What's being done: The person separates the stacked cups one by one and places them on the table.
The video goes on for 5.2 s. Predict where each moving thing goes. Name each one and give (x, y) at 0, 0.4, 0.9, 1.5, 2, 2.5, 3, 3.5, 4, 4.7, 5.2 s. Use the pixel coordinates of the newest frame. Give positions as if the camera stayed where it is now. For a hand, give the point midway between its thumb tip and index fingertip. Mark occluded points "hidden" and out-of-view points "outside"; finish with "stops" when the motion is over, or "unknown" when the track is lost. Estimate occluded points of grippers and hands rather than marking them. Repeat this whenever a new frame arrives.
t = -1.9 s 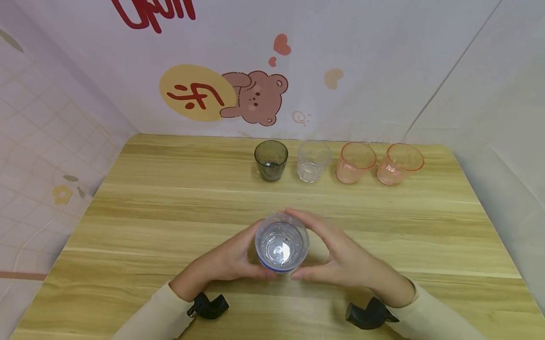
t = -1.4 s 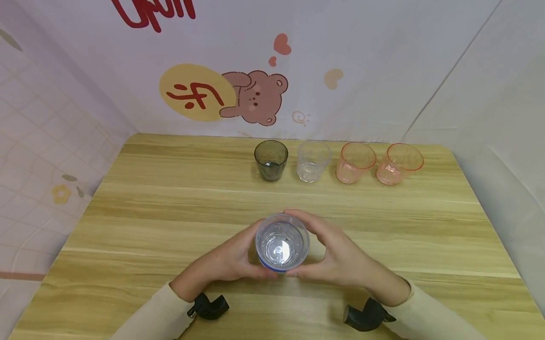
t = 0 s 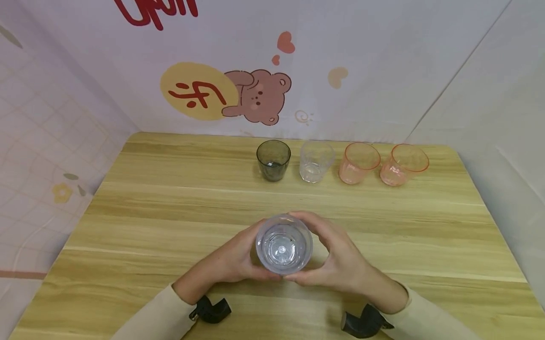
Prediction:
clear plastic cup: (284, 245) (285, 243) (289, 242) (297, 240) (310, 238) (328, 231) (343, 223) (360, 213) (373, 206) (387, 202) (394, 201)
right hand: (287, 247) (288, 245) (292, 242) (300, 241) (314, 240) (333, 233) (350, 224) (369, 213) (381, 207) (395, 202) (404, 202)

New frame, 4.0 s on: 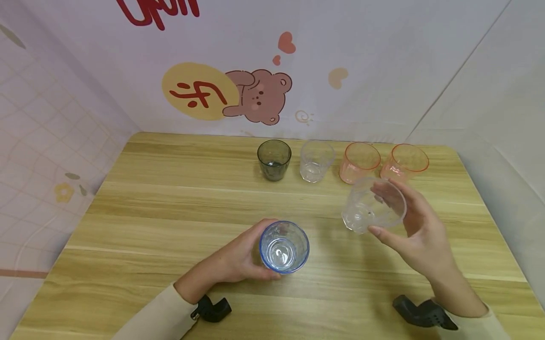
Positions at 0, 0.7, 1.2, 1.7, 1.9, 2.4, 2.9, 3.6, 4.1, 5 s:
clear plastic cup: (373, 205) (387, 201) (394, 201) (401, 203) (404, 203) (409, 204) (413, 204) stops
right hand: (381, 206) (395, 201) (405, 202) (412, 201) (414, 200) (419, 200) (423, 202) (432, 203) (438, 202) (451, 202)

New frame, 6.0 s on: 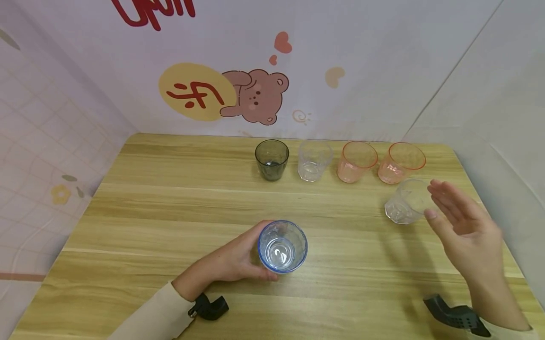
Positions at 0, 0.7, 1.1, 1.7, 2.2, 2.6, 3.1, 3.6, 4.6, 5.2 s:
right hand: (439, 201) (411, 200) (395, 200) (375, 204) (358, 206) (344, 207) (331, 213) (320, 220) (299, 237) (289, 246)

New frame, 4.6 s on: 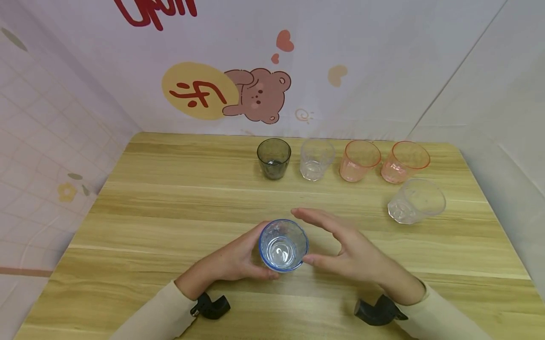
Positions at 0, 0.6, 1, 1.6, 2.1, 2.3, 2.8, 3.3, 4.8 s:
blue plastic cup: (284, 246) (284, 246) (283, 245) (282, 247) (281, 248) (280, 248) (280, 243) (285, 241) (333, 213)
right hand: (300, 237) (289, 245) (287, 246) (284, 249) (282, 250) (281, 251) (283, 245) (287, 244) (336, 214)

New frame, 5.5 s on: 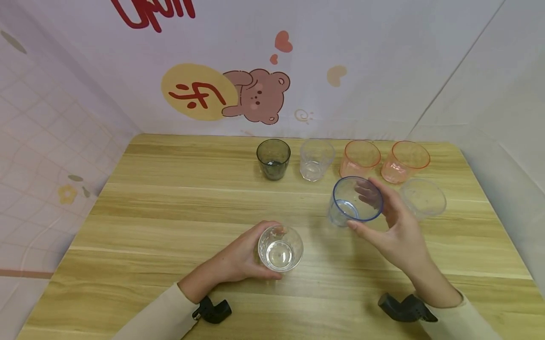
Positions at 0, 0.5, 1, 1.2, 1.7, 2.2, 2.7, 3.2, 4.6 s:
blue plastic cup: (354, 202) (363, 199) stops
clear plastic cup: (280, 248) (280, 249) (280, 248) (280, 249) (281, 248) (280, 249) (283, 241) (296, 225) (316, 198)
left hand: (283, 252) (283, 252) (283, 252) (283, 252) (284, 252) (284, 252) (286, 246) (298, 228) (319, 199)
right hand: (360, 203) (368, 199) stops

